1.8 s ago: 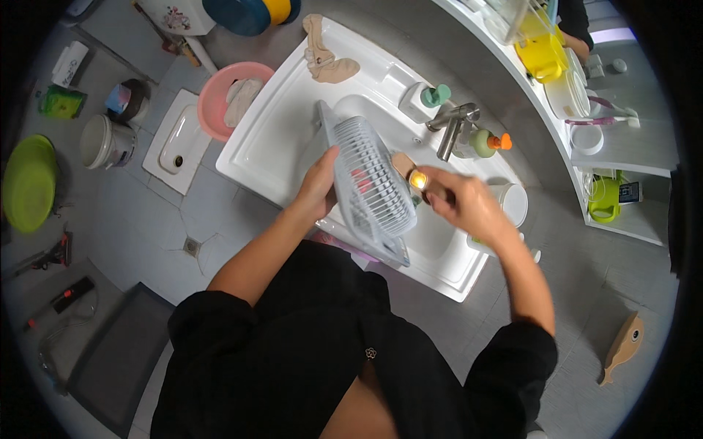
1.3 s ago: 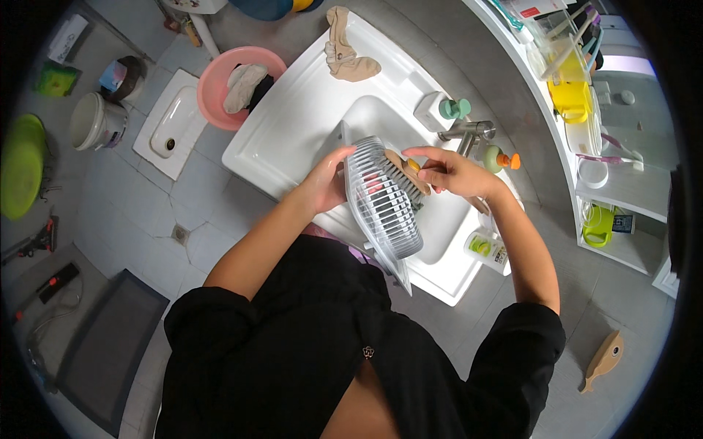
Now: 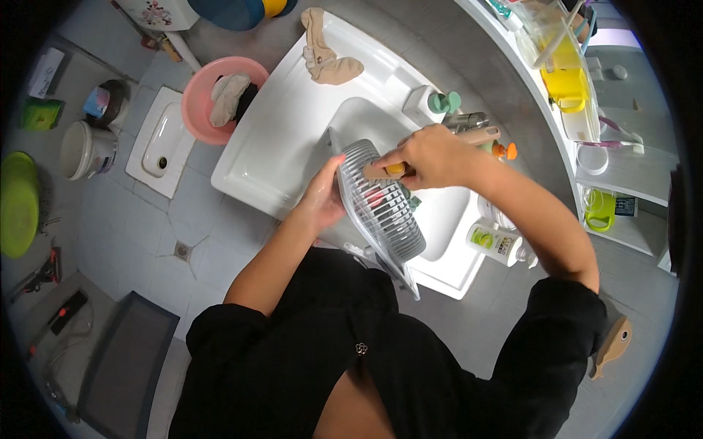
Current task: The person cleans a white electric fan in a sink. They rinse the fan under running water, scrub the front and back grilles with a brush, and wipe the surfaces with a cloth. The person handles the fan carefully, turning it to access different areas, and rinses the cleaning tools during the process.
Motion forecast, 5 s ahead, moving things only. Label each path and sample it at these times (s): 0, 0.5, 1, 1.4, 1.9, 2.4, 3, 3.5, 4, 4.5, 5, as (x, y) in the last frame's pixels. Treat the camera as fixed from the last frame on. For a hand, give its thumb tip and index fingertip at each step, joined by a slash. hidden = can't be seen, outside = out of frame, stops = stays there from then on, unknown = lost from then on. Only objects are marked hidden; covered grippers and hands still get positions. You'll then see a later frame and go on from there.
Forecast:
white fan grille: (379, 209) (379, 209) (387, 216) (379, 217) (385, 196) (387, 203) (378, 197) (393, 192) (397, 214) (406, 222) (410, 210)
wooden scrub brush: (412, 160) (415, 161) (378, 182) (373, 181) (380, 198) (432, 259) (406, 239) (408, 228) (386, 172) (390, 162) (415, 182)
left hand: (341, 157)/(363, 164) (343, 154)/(365, 165) (353, 156)/(374, 162) (347, 163)/(370, 168) (349, 154)/(371, 161) (355, 154)/(374, 165) (342, 142)/(355, 153) (363, 159)/(378, 172) (369, 182)/(384, 185) (389, 204)/(392, 208) (408, 206)/(411, 199)
right hand: (411, 179)/(379, 166) (410, 181)/(382, 168) (382, 198)/(371, 175) (369, 187)/(369, 174) (380, 207)/(377, 187) (424, 269)/(427, 240) (394, 248)/(393, 222) (398, 231)/(402, 205) (381, 187)/(382, 175) (390, 171)/(392, 168) (419, 196)/(413, 175)

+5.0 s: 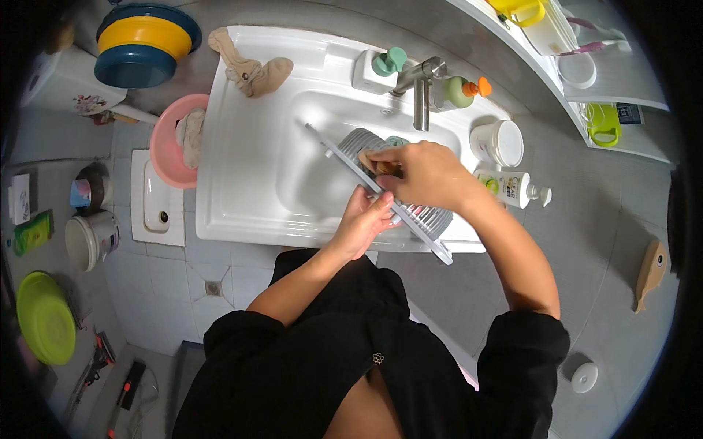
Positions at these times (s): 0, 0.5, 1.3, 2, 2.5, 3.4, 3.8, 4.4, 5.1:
white fan grille: (390, 194) (393, 199) (396, 190) (401, 188) (382, 178) (366, 166) (364, 174) (365, 170) (360, 176)
wooden scrub brush: (381, 167) (381, 176) (421, 155) (449, 141) (433, 140) (409, 135) (403, 160) (398, 193) (395, 128)
left hand: (385, 193)/(389, 181) (389, 202)/(393, 189) (394, 199)/(388, 180) (401, 210)/(397, 178) (390, 205)/(391, 176) (374, 199)/(368, 171) (365, 195)/(368, 178) (371, 208)/(371, 183) (306, 157)/(340, 154)
right hand: (390, 181)/(377, 159) (393, 183)/(380, 165) (424, 173)/(417, 142) (435, 166)/(407, 153) (416, 160)/(393, 147) (393, 156)/(372, 138) (377, 165)/(374, 144) (381, 199)/(377, 174) (395, 144)/(394, 112)

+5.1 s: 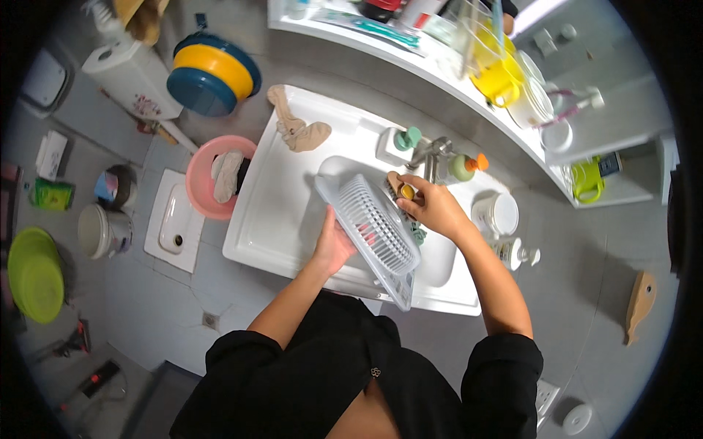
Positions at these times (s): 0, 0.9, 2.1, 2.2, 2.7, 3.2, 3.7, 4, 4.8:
wooden scrub brush: (404, 190) (374, 214) (412, 258) (412, 265) (421, 272) (417, 269) (404, 251) (405, 245) (412, 212)
left hand: (331, 206)/(358, 210) (342, 211)/(375, 218) (312, 209)/(338, 211) (308, 215)/(331, 217) (307, 226)/(313, 227) (317, 217)/(317, 210) (399, 219)/(403, 230) (404, 208)/(410, 227) (405, 128)/(400, 122)
right hand: (403, 202)/(405, 178) (377, 225)/(374, 210) (408, 242)/(411, 231) (408, 247)/(408, 238) (423, 259)/(417, 255) (421, 261)/(416, 256) (404, 261)/(408, 248) (408, 258)/(410, 245) (416, 200)/(419, 188)

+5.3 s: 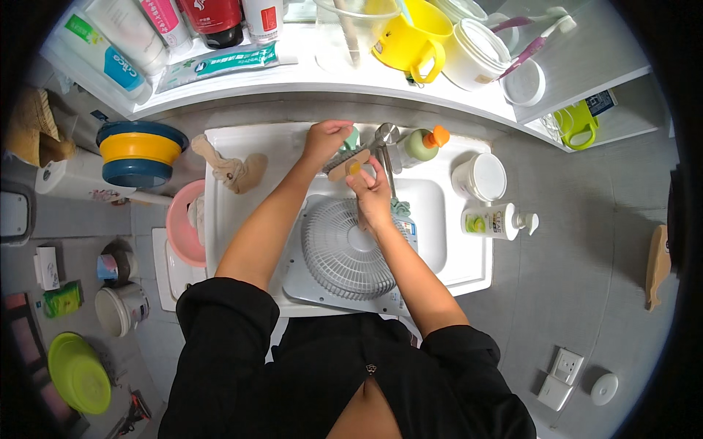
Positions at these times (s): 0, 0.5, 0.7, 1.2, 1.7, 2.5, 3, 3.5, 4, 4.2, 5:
white fan grille: (348, 249) (348, 249) (348, 249) (351, 255) (363, 245) (360, 243) (367, 248) (370, 248) (372, 250) (371, 251) (366, 256)
wooden scrub brush: (353, 170) (352, 175) (359, 201) (362, 268) (355, 248) (376, 295) (390, 258) (393, 252) (395, 246) (395, 249) (394, 232)
left hand: (350, 128)/(350, 123) (350, 128)/(350, 124) (321, 130)/(318, 126) (299, 284)/(315, 281) (297, 248)/(342, 243) (322, 259)/(351, 245) (327, 249)/(356, 242) (331, 250)/(359, 244) (333, 252)/(359, 245) (328, 251)/(358, 244) (323, 252)/(349, 242)
right hand: (350, 179)/(367, 158) (350, 186)/(368, 161) (361, 213)/(374, 180) (367, 275)/(344, 246) (355, 253)/(335, 241) (377, 306)/(365, 274) (378, 273)/(358, 257) (377, 267)/(362, 258) (376, 264)/(357, 254) (383, 267)/(364, 259) (354, 254)/(353, 243)

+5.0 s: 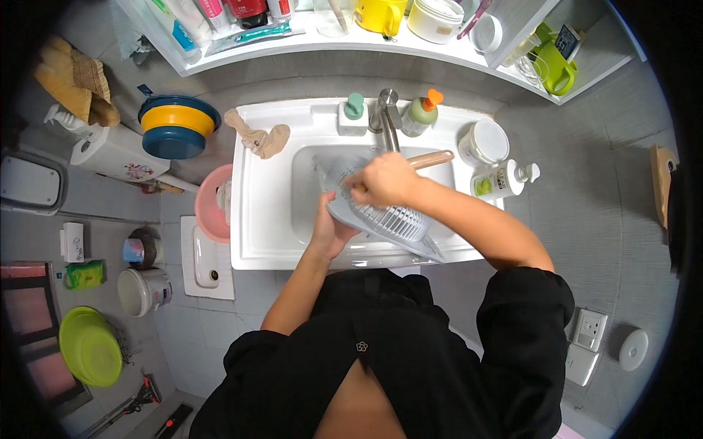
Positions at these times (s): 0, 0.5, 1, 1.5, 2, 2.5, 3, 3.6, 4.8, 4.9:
white fan grille: (377, 209) (377, 205) (381, 209) (370, 204) (362, 212) (368, 215) (356, 213) (361, 213) (361, 224) (360, 221)
wooden scrub brush: (395, 171) (395, 158) (391, 160) (368, 167) (379, 174) (372, 156) (364, 173) (372, 182) (384, 172) (381, 187)
left hand: (333, 190)/(358, 188) (331, 186)/(356, 182) (332, 192)/(359, 187) (304, 185)/(342, 176) (305, 188)/(321, 186) (315, 191)/(329, 191) (313, 191)/(318, 188) (315, 207)/(322, 200) (312, 218)/(325, 210) (310, 215)/(322, 207)
right hand: (360, 190)/(360, 184) (361, 174)/(353, 163) (352, 176)/(348, 169) (359, 167)/(356, 148) (351, 200)/(339, 193) (336, 184)/(338, 171) (334, 193)/(323, 180) (366, 187)/(357, 178) (345, 201)/(345, 196) (344, 217)/(339, 209)

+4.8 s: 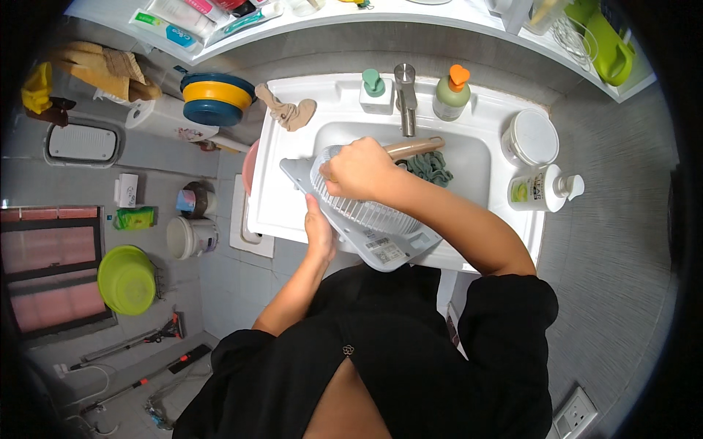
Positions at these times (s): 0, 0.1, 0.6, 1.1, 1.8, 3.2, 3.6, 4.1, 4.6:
white fan grille: (362, 209) (361, 206) (362, 202) (362, 195) (360, 206) (368, 215) (368, 212) (365, 203) (361, 191)
wooden scrub brush: (384, 157) (379, 173) (384, 176) (402, 201) (359, 176) (442, 201) (471, 258) (423, 262) (449, 253)
left hand: (308, 196)/(329, 189) (305, 192)/(325, 185) (320, 192)/(339, 188) (316, 188)/(337, 182) (318, 202)/(332, 202) (319, 179)/(335, 184) (318, 179)/(334, 184) (310, 199)/(326, 193) (320, 205)/(341, 204)
right hand: (334, 184)/(338, 178) (330, 200)/(329, 190) (334, 202)/(334, 188) (362, 220)/(358, 210) (348, 182)/(346, 172) (437, 179)/(425, 171) (476, 231)/(460, 227) (428, 239)/(415, 233) (455, 225)/(438, 221)

